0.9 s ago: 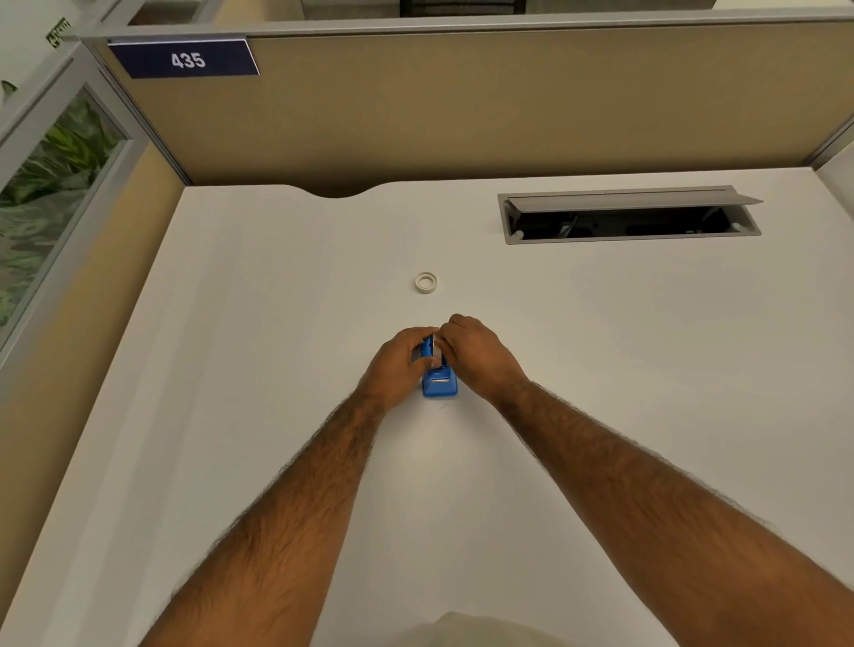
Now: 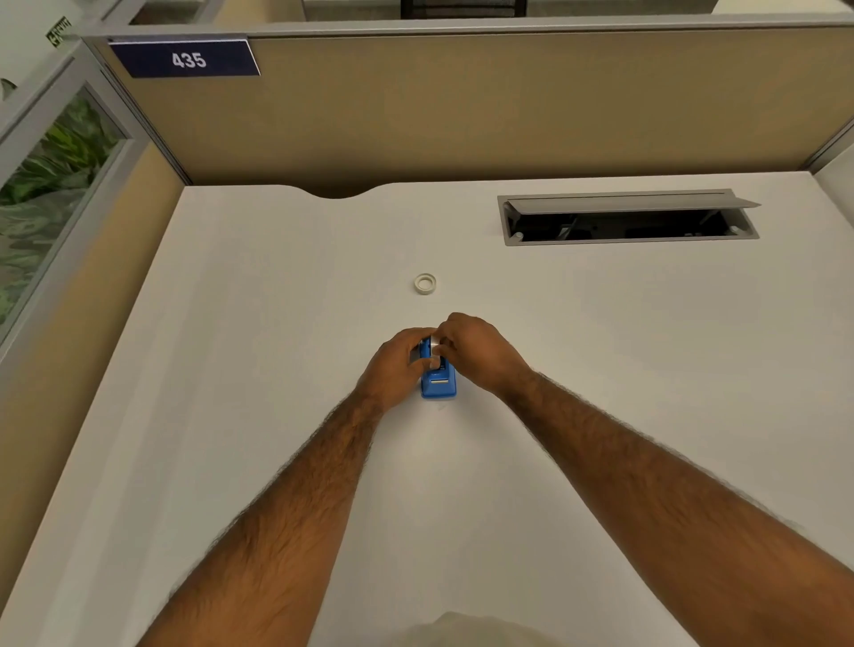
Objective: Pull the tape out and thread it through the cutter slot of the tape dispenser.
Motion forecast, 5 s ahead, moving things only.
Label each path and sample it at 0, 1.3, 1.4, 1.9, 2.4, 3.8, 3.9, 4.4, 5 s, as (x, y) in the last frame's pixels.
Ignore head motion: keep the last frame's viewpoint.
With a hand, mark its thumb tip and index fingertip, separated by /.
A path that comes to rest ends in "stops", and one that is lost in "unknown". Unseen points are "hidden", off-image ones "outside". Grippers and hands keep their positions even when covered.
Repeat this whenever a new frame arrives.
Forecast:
left hand: (435, 362)/(433, 334) (438, 361)/(434, 334) (437, 361)/(434, 333) (436, 365)/(430, 336) (416, 354)/(430, 324) (421, 345)/(426, 334) (421, 345)/(426, 334) (420, 341)/(427, 332) (430, 334)/(428, 331)
right hand: (441, 342)/(442, 347) (435, 352)/(438, 342) (436, 351)/(437, 342) (442, 327)/(442, 336) (445, 338)/(449, 347) (448, 390)/(448, 383) (449, 392)/(448, 390) (469, 359)/(467, 379) (460, 341)/(456, 367)

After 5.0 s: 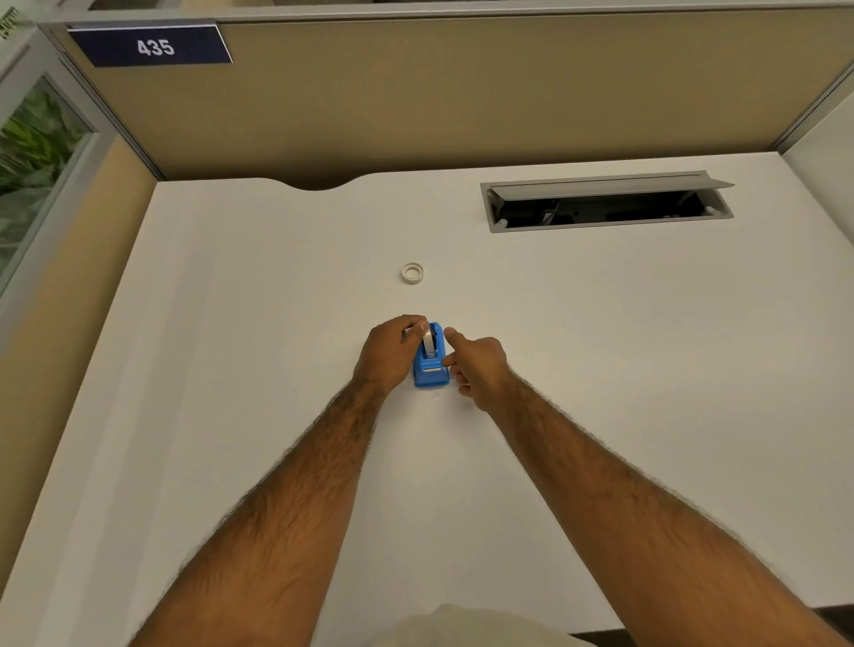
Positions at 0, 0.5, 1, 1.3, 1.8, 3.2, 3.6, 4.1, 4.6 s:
left hand: (421, 322)/(419, 320) (421, 322)/(422, 322) (418, 322)/(426, 329) (418, 322)/(426, 330) (424, 382)/(413, 322) (443, 382)/(416, 327) stops
right hand: (451, 329)/(448, 354) (436, 334)/(446, 349) (425, 332)/(444, 351) (423, 354)/(438, 353) (430, 356)/(437, 351) (440, 375)/(441, 383) (437, 376)/(440, 378) (439, 382)/(437, 383) (440, 379)/(438, 388)

